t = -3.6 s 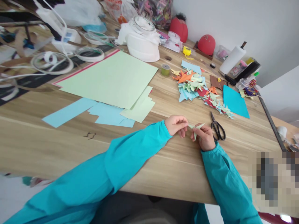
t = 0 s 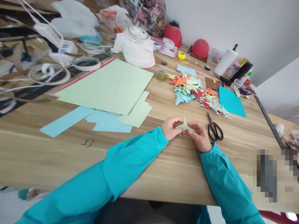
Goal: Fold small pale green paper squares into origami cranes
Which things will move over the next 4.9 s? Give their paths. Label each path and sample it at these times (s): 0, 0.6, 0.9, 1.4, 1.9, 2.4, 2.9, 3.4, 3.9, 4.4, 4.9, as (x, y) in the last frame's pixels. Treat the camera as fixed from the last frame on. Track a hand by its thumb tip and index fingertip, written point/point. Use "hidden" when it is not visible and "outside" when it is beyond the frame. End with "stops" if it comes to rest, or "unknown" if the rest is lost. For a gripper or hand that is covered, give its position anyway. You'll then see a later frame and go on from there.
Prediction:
pale green origami crane: (185, 127) (188, 128) (189, 128) (188, 129) (188, 130) (188, 130) (186, 131) stops
left hand: (185, 130)/(185, 126) (190, 131)/(188, 127) (190, 131)/(188, 128) (189, 132)/(189, 128) (190, 132)/(189, 129) (191, 132)/(190, 128) (190, 128)/(190, 127) (190, 135)/(189, 131) stops
right hand: (189, 131)/(189, 126) (188, 131)/(190, 129) (189, 130)/(190, 129) (188, 131)/(190, 131) (189, 132)/(190, 130) (189, 132)/(191, 131) (190, 132)/(191, 133) (187, 133)/(189, 130) (187, 133)/(189, 130) (188, 134)/(189, 132) (189, 134)/(188, 133)

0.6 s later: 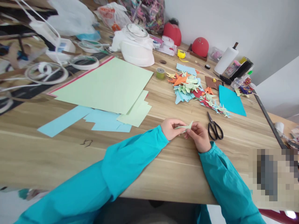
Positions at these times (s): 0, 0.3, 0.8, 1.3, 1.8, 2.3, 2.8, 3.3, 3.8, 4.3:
left hand: (190, 130)/(188, 127) (190, 130)/(188, 127) (189, 131)/(188, 128) (190, 132)/(189, 128) (191, 131)/(190, 127) (190, 127)/(190, 126) (190, 134)/(189, 130) stops

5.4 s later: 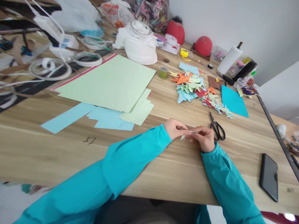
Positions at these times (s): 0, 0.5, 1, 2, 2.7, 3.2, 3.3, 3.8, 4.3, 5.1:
left hand: (194, 134)/(191, 136) (194, 134)/(192, 133) (193, 136)/(192, 133) (189, 132)/(189, 132) (188, 129)/(189, 132) (187, 130)/(188, 132) (187, 130)/(188, 132) (189, 132)/(190, 131) (188, 131)/(190, 132) (188, 130)/(190, 131)
right hand: (191, 134)/(191, 133) (192, 133)/(192, 133) (192, 133)/(191, 133) (191, 134)/(191, 131) (189, 132)/(186, 129) (189, 132)/(186, 129) (189, 132)/(187, 129) (189, 132)/(188, 130) (189, 132)/(188, 131) (189, 132)/(186, 129)

